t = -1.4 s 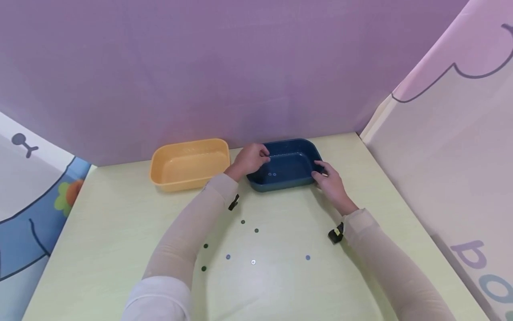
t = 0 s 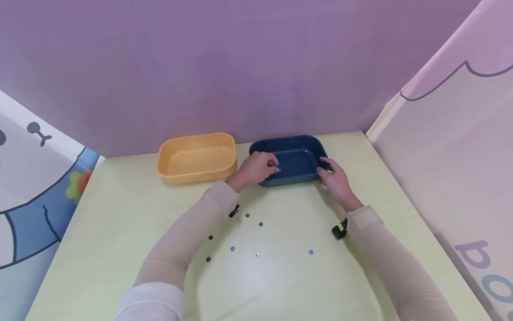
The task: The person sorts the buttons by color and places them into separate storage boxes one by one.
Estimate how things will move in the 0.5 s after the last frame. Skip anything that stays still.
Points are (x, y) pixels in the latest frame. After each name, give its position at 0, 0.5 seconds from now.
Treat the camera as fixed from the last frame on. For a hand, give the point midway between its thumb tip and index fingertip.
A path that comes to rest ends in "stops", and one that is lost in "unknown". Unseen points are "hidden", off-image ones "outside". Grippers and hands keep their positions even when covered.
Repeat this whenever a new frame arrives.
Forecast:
left hand: (277, 169) (286, 179)

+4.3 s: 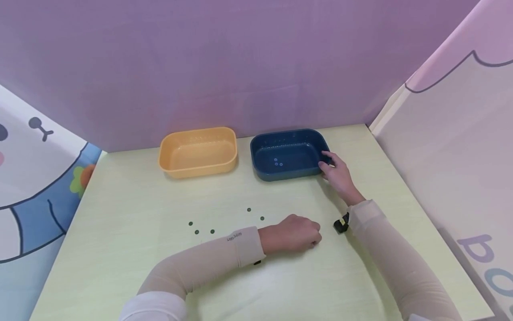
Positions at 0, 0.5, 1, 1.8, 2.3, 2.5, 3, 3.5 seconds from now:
left hand: (309, 244) (307, 241) (314, 242) (311, 227) (306, 216) (302, 210) (298, 199) (294, 189)

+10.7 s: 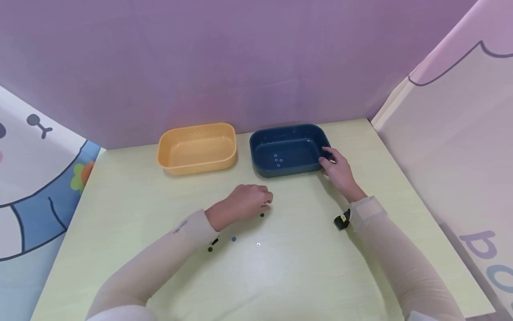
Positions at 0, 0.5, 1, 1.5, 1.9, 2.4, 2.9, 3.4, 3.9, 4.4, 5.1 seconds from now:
small blue button: (258, 244) (258, 244) (258, 244) (258, 244) hidden hidden hidden hidden hidden hidden (265, 203)
left hand: (268, 207) (261, 218) (258, 229) (255, 239) (254, 242) (256, 244) (256, 244) (256, 247) (256, 245) (261, 229) (264, 206)

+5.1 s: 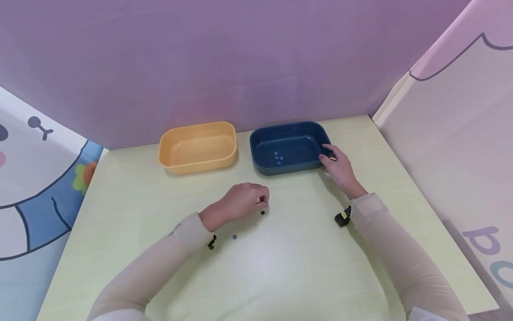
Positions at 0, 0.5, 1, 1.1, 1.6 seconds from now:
small blue button: (265, 202) (266, 196) (267, 185) (268, 184) (269, 171)
left hand: (265, 205) (265, 198) (267, 186) (268, 185) (268, 172)

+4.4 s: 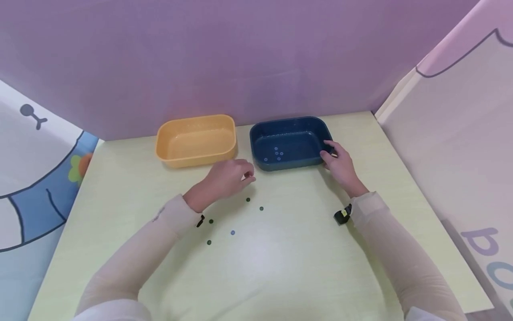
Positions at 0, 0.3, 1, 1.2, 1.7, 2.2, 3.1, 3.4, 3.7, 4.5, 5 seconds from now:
left hand: (252, 179) (246, 190) (237, 202) (237, 206) (235, 217) (232, 225) (230, 234) (230, 234) (230, 236) (229, 237) (234, 228)

